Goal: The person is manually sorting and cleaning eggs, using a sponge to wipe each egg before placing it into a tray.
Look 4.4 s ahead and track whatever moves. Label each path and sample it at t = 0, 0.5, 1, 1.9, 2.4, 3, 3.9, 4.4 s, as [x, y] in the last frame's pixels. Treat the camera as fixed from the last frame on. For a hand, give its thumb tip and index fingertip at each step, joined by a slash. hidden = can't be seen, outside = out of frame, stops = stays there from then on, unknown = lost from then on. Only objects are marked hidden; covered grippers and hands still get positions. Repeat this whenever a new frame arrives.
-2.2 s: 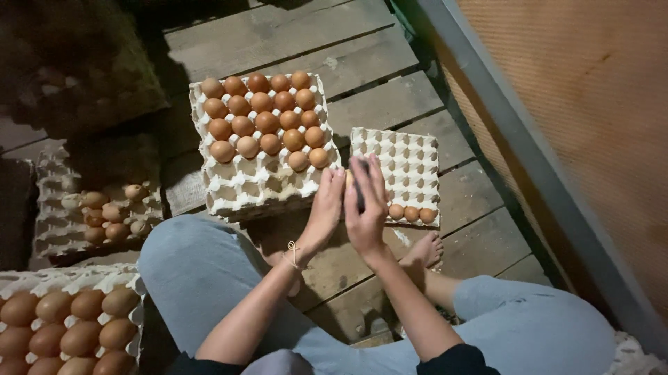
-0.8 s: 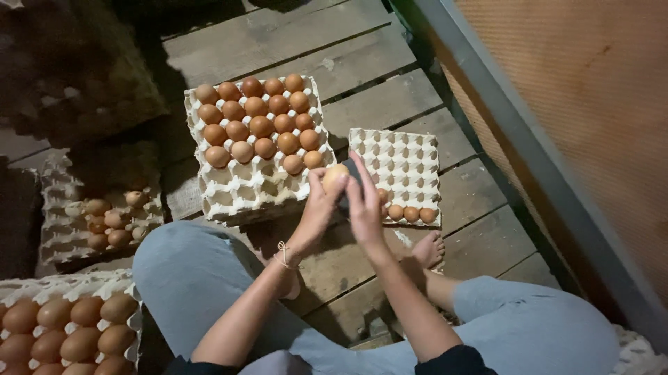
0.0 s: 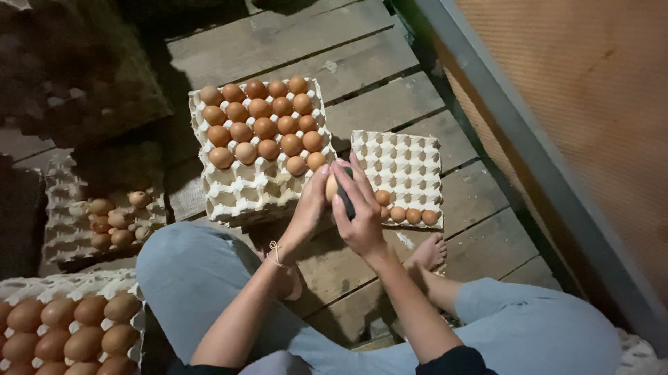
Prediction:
dark grey sponge: [345, 192] [348, 187] [350, 199] [240, 194] [214, 202] [235, 189] [314, 194] [320, 198]
light brown egg: [333, 186] [333, 182] [340, 191] [224, 183] [204, 209] [240, 197] [306, 195] [310, 207]
left hand: [327, 169]/[342, 171] [345, 173]/[337, 178] [335, 181]/[345, 187] [220, 174]/[223, 173] [221, 204]/[208, 190] [221, 179]/[248, 173] [299, 181]/[308, 185] [299, 182]/[320, 192]
right hand: [335, 192]/[331, 165] [346, 182]/[349, 153] [356, 179]/[345, 156] [233, 197]/[220, 158] [207, 190]/[179, 166] [232, 182]/[204, 151] [317, 176]/[302, 155] [315, 192]/[294, 176]

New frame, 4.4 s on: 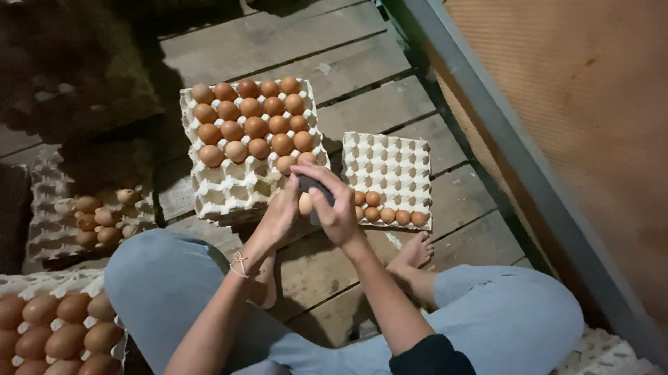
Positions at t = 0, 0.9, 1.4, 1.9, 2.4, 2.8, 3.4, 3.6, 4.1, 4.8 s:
dark grey sponge: [316, 194] [342, 191] [363, 183] [413, 196] [403, 199] [396, 202] [391, 186] [365, 159] [316, 181] [316, 180]
light brown egg: [306, 203] [328, 194] [344, 176] [407, 180] [396, 201] [393, 201] [391, 201] stops
light brown egg: [285, 165] [285, 165] [285, 165] [285, 165] [285, 165] [292, 163] [290, 157] [302, 161] hidden hidden
left hand: [296, 178]/[317, 189] [325, 175]/[332, 182] [338, 155]/[348, 165] [314, 162]/[313, 161] [284, 165]/[282, 160] [297, 178]/[283, 158] [299, 161]/[282, 157] [302, 156]/[303, 153] [308, 171]/[323, 171] [317, 173]/[333, 160]
right hand: [311, 188]/[290, 171] [337, 176]/[328, 163] [336, 196]/[349, 163] [401, 181]/[414, 173] [394, 199]/[402, 194] [392, 202]/[396, 194] [397, 165]/[410, 165] [365, 146]/[372, 133] [310, 174]/[301, 152] [318, 174]/[312, 150]

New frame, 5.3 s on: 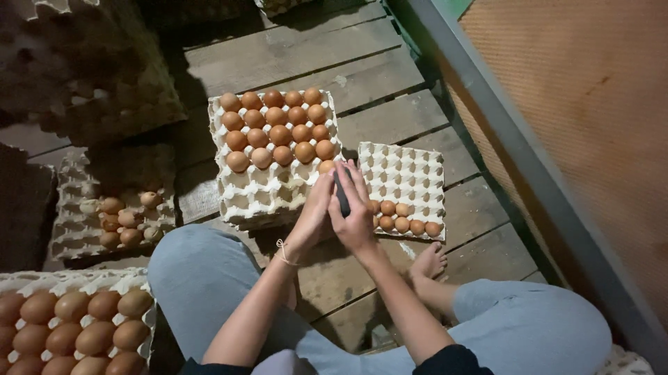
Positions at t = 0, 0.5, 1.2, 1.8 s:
left hand: [334, 169]/[348, 179] [344, 170]/[331, 172] [328, 169]/[337, 177] [351, 178]/[336, 170]
right hand: [331, 196]/[336, 165] [338, 186]/[351, 159] [340, 189]/[350, 158] [359, 183]/[352, 162]

